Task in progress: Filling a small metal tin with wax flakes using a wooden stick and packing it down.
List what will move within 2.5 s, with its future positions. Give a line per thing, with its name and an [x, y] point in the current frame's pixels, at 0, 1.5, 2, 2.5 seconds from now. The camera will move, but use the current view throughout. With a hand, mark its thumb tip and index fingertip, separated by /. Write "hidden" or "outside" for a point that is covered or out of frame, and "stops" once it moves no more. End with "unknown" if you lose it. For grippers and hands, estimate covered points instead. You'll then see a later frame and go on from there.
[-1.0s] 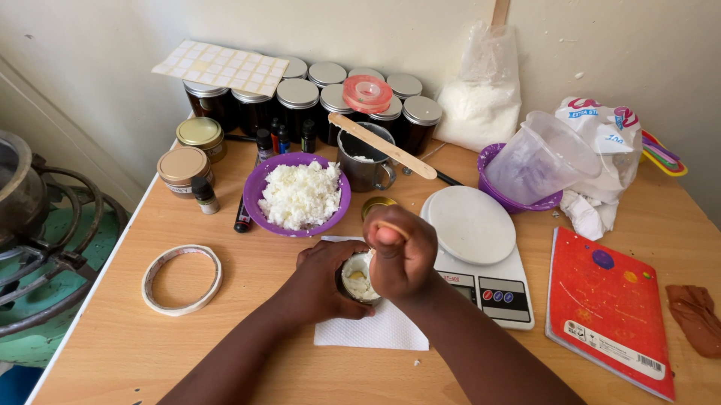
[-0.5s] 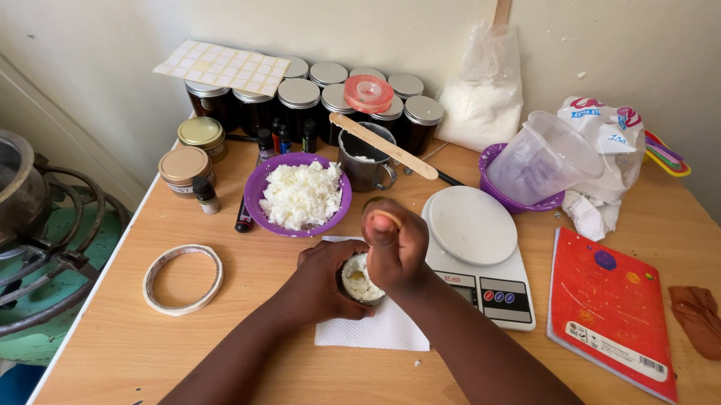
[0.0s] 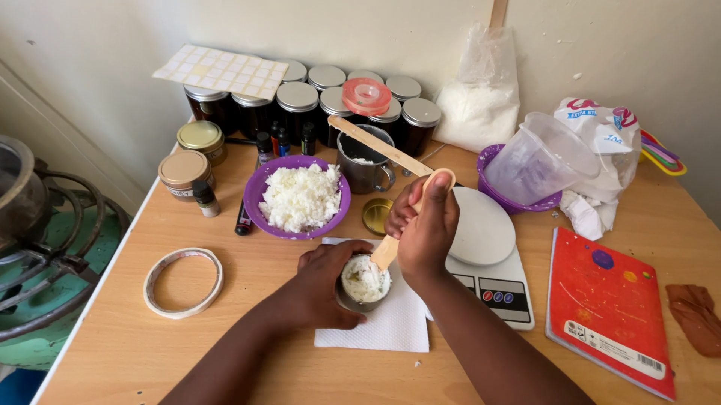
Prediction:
wooden stick: [408, 223] [384, 234] [404, 223] [415, 218]
right hand: [445, 177]/[413, 202] [397, 222]/[377, 241] [436, 183]/[404, 209] [458, 181]/[418, 205]

